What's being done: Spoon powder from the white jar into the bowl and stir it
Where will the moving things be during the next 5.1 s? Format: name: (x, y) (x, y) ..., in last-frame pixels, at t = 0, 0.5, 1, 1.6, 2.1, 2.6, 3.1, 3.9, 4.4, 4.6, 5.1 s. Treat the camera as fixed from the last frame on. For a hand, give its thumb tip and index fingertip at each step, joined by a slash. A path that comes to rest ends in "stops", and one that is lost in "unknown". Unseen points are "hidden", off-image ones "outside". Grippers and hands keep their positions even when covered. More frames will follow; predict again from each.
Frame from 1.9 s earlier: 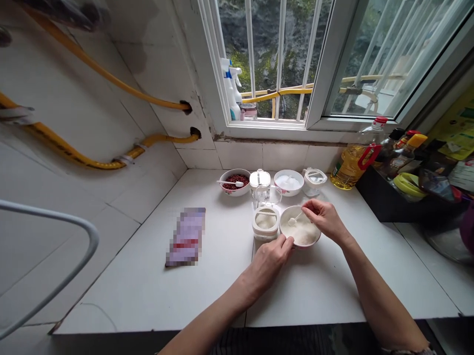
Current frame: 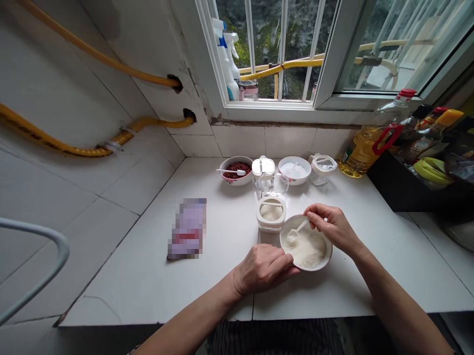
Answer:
small white plastic spoon: (299, 229) (302, 222) (283, 214) (303, 228) (300, 230) (299, 217) (282, 212) (301, 230) (301, 219) (292, 208) (304, 217)
right hand: (307, 212)/(305, 220) (311, 204)/(309, 211) (302, 215)/(292, 215) (313, 216)/(307, 222) (310, 216)/(306, 222) (314, 205)/(313, 207) (304, 217)/(296, 219) (312, 215)/(308, 221) (315, 205)/(314, 208) (312, 202)/(309, 203) (322, 209)/(315, 210)

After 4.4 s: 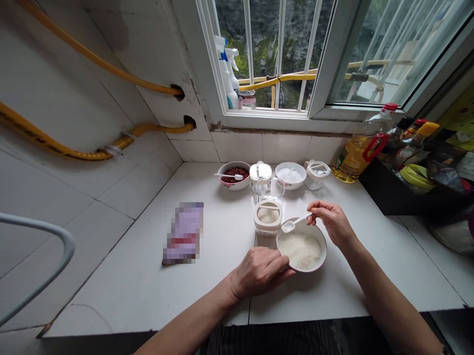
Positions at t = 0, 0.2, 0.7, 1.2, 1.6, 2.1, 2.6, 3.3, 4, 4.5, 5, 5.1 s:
small white plastic spoon: (296, 222) (288, 211) (299, 220) (296, 233) (299, 228) (293, 213) (293, 215) (296, 232) (288, 209) (297, 215) (299, 231) (298, 231)
right hand: (310, 208)/(309, 211) (307, 205)/(304, 207) (316, 212)/(309, 213) (308, 219)/(302, 225) (310, 215)/(307, 219) (310, 206)/(306, 208) (312, 212)/(307, 212) (308, 220)/(304, 224) (305, 208)/(304, 206) (317, 213)/(312, 217) (311, 221)/(307, 228) (312, 220)/(308, 226)

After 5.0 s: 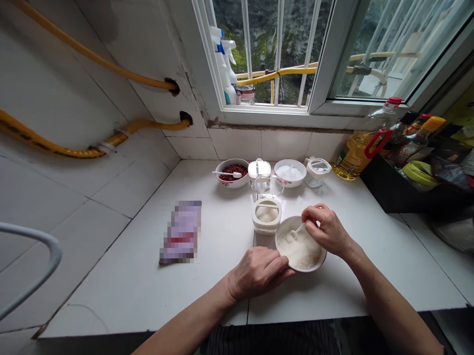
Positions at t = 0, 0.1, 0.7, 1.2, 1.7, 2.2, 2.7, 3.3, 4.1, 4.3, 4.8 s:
small white plastic spoon: (298, 230) (298, 230) (298, 218) (279, 216) (297, 231) (296, 229) (287, 207) (306, 226) (303, 225) (296, 207) (300, 217)
right hand: (311, 219)/(307, 226) (312, 219)/(307, 225) (316, 207)/(314, 209) (298, 218)/(290, 221) (309, 220)/(305, 226) (308, 215)/(306, 219) (307, 205)/(305, 205) (320, 213)/(315, 217) (316, 209)/(313, 211) (312, 199)/(309, 200) (320, 208)/(314, 210)

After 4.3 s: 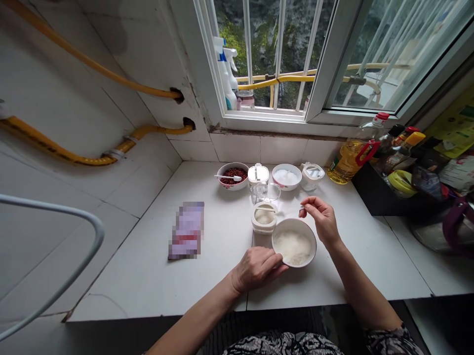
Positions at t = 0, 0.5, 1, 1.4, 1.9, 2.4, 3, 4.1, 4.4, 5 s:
small white plastic spoon: (290, 212) (293, 221) (291, 232) (292, 224) (278, 218) (289, 233) (294, 227) (288, 230) (290, 229) (291, 218)
right hand: (305, 205)/(302, 205) (311, 213)/(305, 216) (302, 221)/(298, 225) (307, 210)/(304, 212) (295, 220)/(287, 221) (299, 222)/(293, 227) (306, 214)/(302, 217) (298, 221)/(293, 226) (302, 217)/(297, 222) (306, 208)/(303, 209)

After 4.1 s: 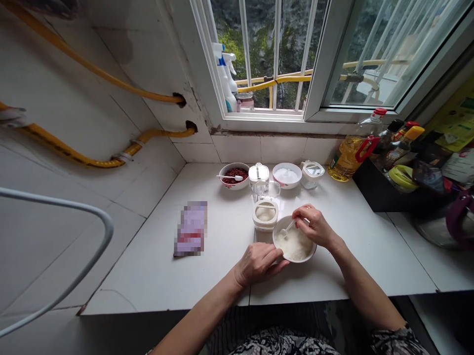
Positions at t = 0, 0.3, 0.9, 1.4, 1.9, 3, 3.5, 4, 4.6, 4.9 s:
small white plastic spoon: (289, 227) (291, 225) (291, 214) (279, 212) (291, 230) (275, 215) (295, 230) (295, 227) (275, 216) (288, 216)
right hand: (299, 218)/(294, 223) (302, 214)/(298, 219) (306, 204)/(303, 206) (297, 213)/(290, 214) (299, 219)/(293, 224) (290, 215)/(284, 219) (304, 218)/(298, 223) (306, 214)/(302, 217) (290, 216)/(284, 217) (305, 211)/(299, 212)

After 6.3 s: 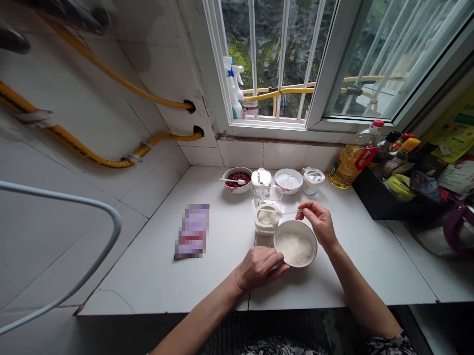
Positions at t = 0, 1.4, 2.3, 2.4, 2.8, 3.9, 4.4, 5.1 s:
small white plastic spoon: (287, 213) (293, 230) (276, 218) (285, 217) (289, 234) (284, 211) (289, 218) (292, 231)
right hand: (302, 209)/(299, 209) (306, 219)/(301, 222) (294, 221)/(286, 223) (304, 217)/(298, 218) (299, 224)/(293, 228) (300, 211)/(298, 209) (306, 217)/(302, 217) (303, 219)/(299, 222)

